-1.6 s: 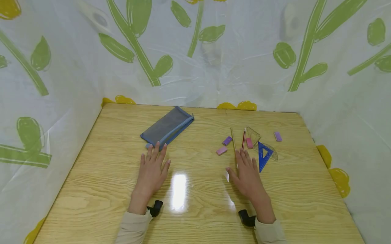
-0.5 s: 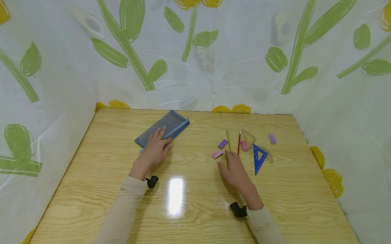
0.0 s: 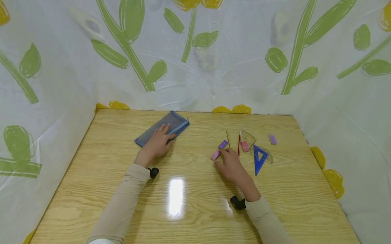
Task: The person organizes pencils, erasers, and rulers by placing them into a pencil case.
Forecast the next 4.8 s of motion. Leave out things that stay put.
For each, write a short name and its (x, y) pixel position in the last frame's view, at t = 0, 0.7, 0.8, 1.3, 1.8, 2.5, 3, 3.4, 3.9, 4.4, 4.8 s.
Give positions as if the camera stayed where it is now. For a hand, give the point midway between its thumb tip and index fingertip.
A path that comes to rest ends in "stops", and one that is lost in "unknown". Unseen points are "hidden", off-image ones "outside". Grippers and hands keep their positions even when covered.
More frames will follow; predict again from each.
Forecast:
blue mesh pencil case: (163, 131) (163, 131) (163, 131) (172, 137) (172, 140) (173, 142) (174, 142) (173, 141) stops
light pink eraser: (215, 155) (213, 157) (214, 157) (213, 158) (211, 156) (207, 153) (201, 153) (196, 149) (188, 140) (184, 136) (182, 134)
left hand: (173, 139) (172, 136) (172, 135) (171, 132) (170, 130) (168, 131) (167, 130) (165, 129) (163, 130) stops
right hand: (216, 157) (213, 159) (213, 160) (212, 161) (210, 158) (206, 156) (201, 155) (195, 150) (187, 143) (183, 138) (181, 136)

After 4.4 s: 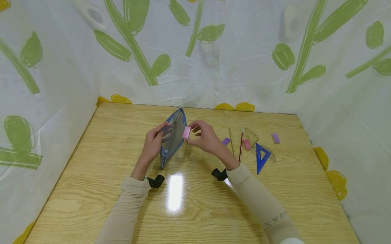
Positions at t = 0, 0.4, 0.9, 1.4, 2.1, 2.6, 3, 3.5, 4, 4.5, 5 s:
light pink eraser: (186, 132) (184, 130) (184, 130) (169, 142) stops
right hand: (186, 135) (184, 132) (183, 131) (184, 129) (188, 130) (199, 138) (212, 141) (224, 142) (228, 142) (225, 145) (225, 144)

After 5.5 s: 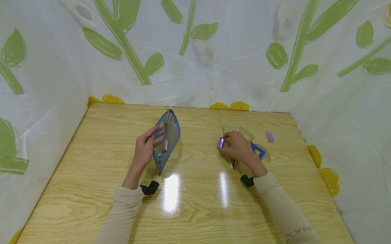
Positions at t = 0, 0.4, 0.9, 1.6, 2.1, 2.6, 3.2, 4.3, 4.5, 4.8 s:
dark purple eraser: (221, 143) (219, 143) (213, 145) (206, 147) (198, 143) (189, 135) (182, 128) (179, 126) stops
right hand: (220, 145) (218, 146) (213, 148) (206, 148) (198, 145) (189, 137) (182, 130) (178, 128) stops

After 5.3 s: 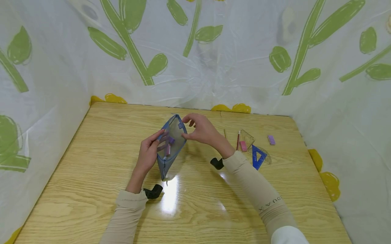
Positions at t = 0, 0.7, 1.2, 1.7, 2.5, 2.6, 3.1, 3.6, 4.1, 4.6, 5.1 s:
yellow pencil: (225, 135) (225, 135) (225, 135) (225, 135) (225, 135) (225, 135) (239, 148) (236, 150) (238, 150) (236, 151) (230, 152)
right hand: (181, 130) (194, 137) (204, 142) (213, 141) (226, 139) (227, 140) (226, 141) (223, 143) (224, 141) stops

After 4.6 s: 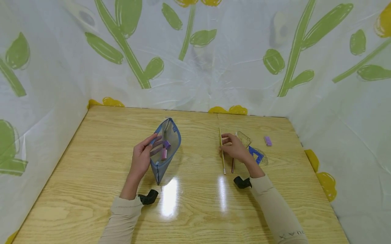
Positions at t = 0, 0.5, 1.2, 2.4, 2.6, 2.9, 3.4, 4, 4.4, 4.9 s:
yellow pencil: (222, 150) (215, 151) (203, 157) (187, 171) (188, 171) (187, 164) (181, 144) (169, 139) (165, 136) (160, 136)
right hand: (220, 141) (218, 141) (209, 143) (203, 143) (201, 142) (198, 139) (191, 127) (174, 129) (167, 129) (162, 132)

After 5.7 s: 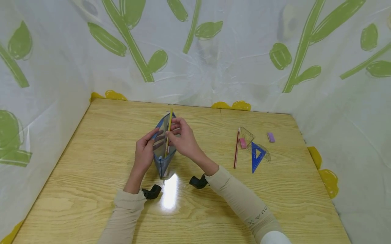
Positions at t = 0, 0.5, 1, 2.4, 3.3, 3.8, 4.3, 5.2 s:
right hand: (167, 127) (168, 127) (182, 133) (237, 140) (238, 142) (234, 142) (230, 144) (232, 142)

